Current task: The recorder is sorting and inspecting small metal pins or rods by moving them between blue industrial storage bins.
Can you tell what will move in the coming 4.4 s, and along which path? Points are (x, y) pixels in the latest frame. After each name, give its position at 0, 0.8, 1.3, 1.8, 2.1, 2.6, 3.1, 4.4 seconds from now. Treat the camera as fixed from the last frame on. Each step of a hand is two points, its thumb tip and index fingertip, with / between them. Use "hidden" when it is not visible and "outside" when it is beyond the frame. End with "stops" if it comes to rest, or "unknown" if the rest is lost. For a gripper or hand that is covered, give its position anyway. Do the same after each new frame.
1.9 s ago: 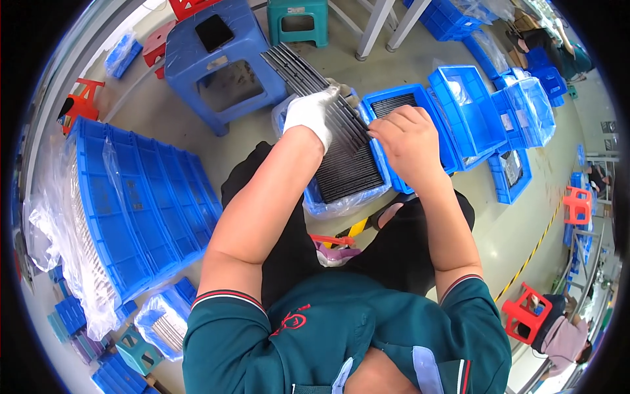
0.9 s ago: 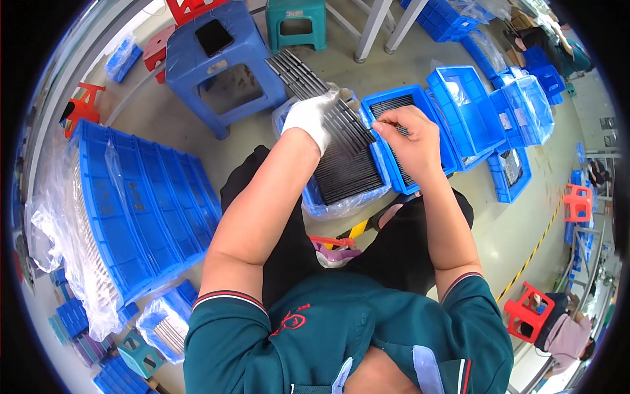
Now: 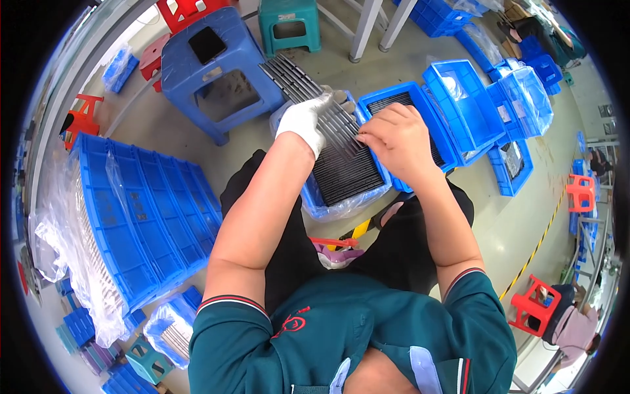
left hand: (327, 91)/(331, 90) (324, 91)/(328, 87) (323, 89)/(323, 87) (326, 85)/(325, 84) (322, 86)/(325, 82) (323, 87)/(326, 82) (327, 86)/(332, 77) (324, 91)/(323, 86)

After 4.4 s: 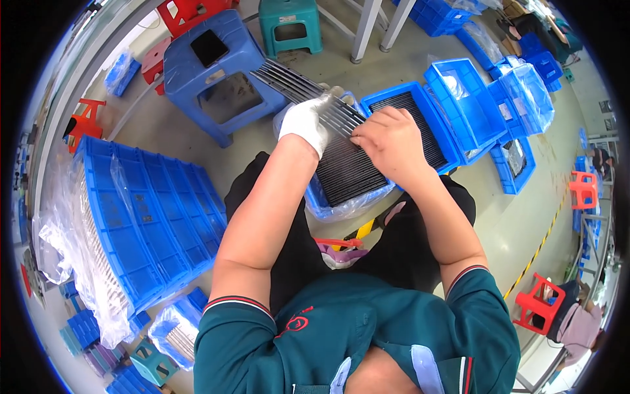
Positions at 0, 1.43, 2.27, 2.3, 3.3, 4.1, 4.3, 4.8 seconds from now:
bunch of long dark metal rods: (310, 98) (326, 164) hidden hidden hidden hidden hidden hidden
small thin metal pin: hidden (431, 116) (458, 147) (457, 146) (439, 144) stops
left hand: (327, 92)/(326, 87) (335, 170)/(334, 166) (344, 169)/(343, 170) (344, 169)/(342, 170) (341, 168)/(340, 164) (340, 178)/(340, 175) (343, 180)/(344, 177) (353, 175)/(351, 173)
right hand: (360, 140)/(362, 136) (425, 117)/(429, 113) (462, 151)/(467, 141) (460, 151)/(465, 141) (444, 148)/(447, 138) (437, 148)/(441, 138) stops

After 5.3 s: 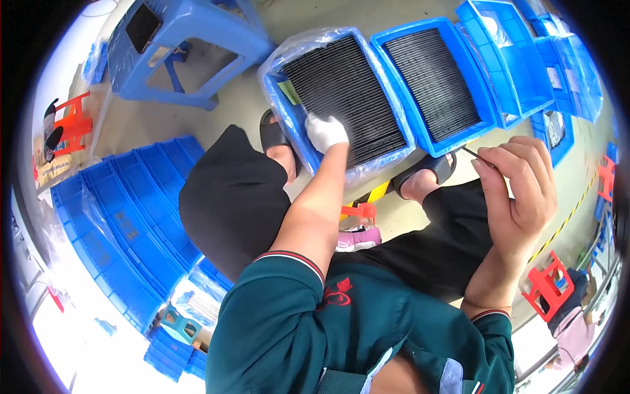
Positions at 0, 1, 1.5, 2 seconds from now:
small thin metal pin: (479, 158) (579, 200) (575, 220) (574, 218)
left hand: (317, 118)/(305, 115) (374, 80)/(357, 60) (434, 128)/(434, 117) (430, 120)/(432, 109)
right hand: (475, 160)/(483, 149) (580, 202)/(583, 204) (576, 225)/(579, 218) (576, 222)/(576, 217)

